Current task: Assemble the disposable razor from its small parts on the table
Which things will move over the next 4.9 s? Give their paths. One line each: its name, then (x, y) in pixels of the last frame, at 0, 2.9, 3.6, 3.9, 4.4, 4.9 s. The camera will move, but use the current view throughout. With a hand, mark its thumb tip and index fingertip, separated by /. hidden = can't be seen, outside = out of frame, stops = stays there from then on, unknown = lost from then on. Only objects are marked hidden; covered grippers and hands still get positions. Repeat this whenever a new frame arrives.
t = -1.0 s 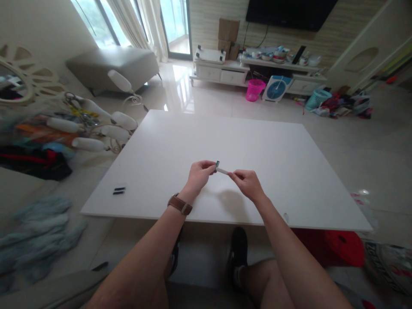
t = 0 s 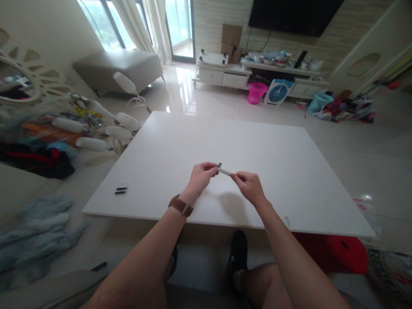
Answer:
beige brush with dark bristles: (230, 174) (270, 162) (237, 167) (238, 169) (233, 169) (230, 169)
right hand: (231, 174)/(234, 183) (246, 166)/(247, 164) (237, 169)/(236, 174) (238, 170)/(237, 175) (235, 170)/(234, 175) (234, 168)/(234, 173)

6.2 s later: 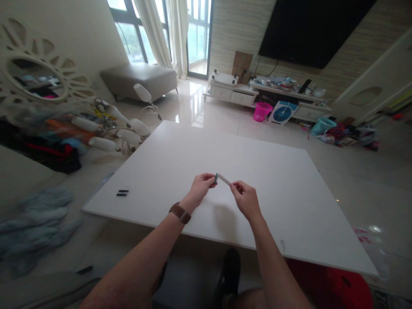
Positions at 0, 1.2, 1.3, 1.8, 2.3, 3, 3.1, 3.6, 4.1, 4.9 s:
right hand: (233, 184)/(232, 189) (231, 184)/(229, 188) (230, 185)/(228, 189) (234, 182)/(232, 187) (232, 184)/(231, 189) (229, 185)/(229, 192) (227, 186)/(228, 194) (228, 186)/(230, 196) stops

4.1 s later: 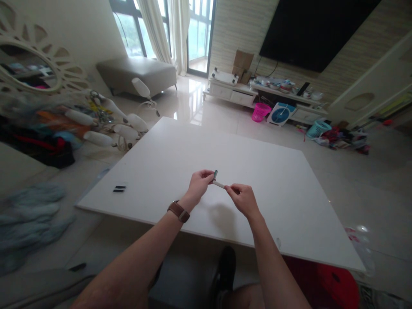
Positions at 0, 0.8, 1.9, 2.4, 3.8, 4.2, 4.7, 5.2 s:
small razor blade cartridge: (215, 175) (217, 176) (218, 176) (217, 178) (207, 179) (206, 181) (214, 181) (220, 184)
beige brush with dark bristles: (225, 187) (229, 184) (229, 182) (238, 179) (230, 179) (231, 181) (225, 191) (250, 187)
left hand: (217, 175)/(216, 175) (218, 177)/(217, 177) (218, 178)/(218, 177) (219, 178)/(218, 178) (208, 179)/(208, 179) (207, 181)/(208, 180) (215, 184)/(214, 182) (222, 186)/(220, 184)
right hand: (226, 185)/(230, 195) (229, 185)/(231, 195) (232, 181)/(233, 191) (235, 180)/(235, 189) (226, 180)/(226, 187) (227, 182)/(226, 191) (231, 189)/(232, 198) (248, 188)/(247, 198)

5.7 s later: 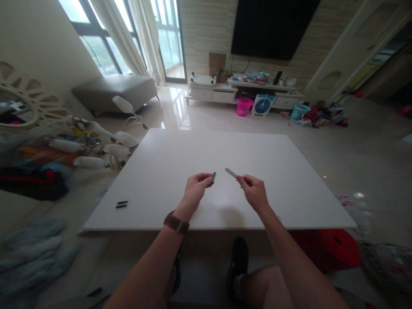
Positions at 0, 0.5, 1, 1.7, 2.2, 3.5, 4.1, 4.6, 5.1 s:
small razor blade cartridge: (214, 177) (216, 180) (214, 178) (204, 170) (207, 173) (212, 175) stops
beige brush with dark bristles: (237, 177) (227, 191) (227, 194) (219, 220) (219, 214) (239, 204) (234, 215) (231, 219) (228, 227)
left hand: (215, 177)/(214, 177) (217, 181)/(217, 180) (214, 179)/(214, 179) (205, 170)/(204, 170) (208, 173)/(208, 173) (211, 174)/(212, 174) stops
right hand: (236, 178)/(237, 186) (229, 192)/(234, 201) (228, 194)/(230, 202) (223, 214)/(223, 215) (228, 212)/(226, 213) (242, 205)/(245, 205) (237, 215)/(238, 215) (238, 218)/(238, 218) (234, 226)/(233, 227)

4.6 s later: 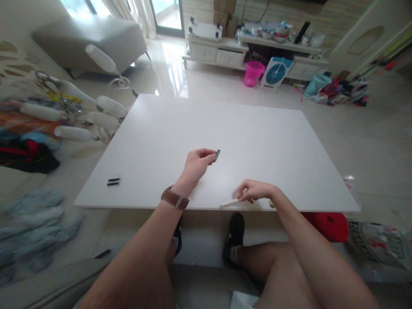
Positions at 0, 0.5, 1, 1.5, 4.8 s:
small razor blade cartridge: (217, 155) (218, 157) (220, 158) (217, 157) (202, 152)
beige brush with dark bristles: (234, 203) (230, 210) (225, 211) (213, 223) (230, 166)
left hand: (217, 155)/(217, 155) (217, 156)/(218, 156) (220, 157)/(220, 157) (217, 156)/(218, 156) (201, 151)/(202, 150)
right hand: (242, 202)/(241, 202) (237, 210)/(236, 210) (232, 210)/(232, 210) (218, 213)/(218, 215) (217, 158)/(219, 154)

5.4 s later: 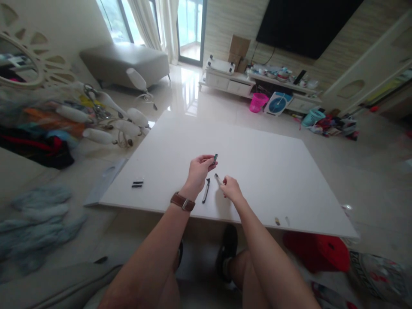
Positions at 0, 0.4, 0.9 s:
small razor blade cartridge: (215, 159) (226, 167) (227, 163)
left hand: (215, 159)/(214, 158) (225, 168)/(224, 167) (228, 166)/(225, 163)

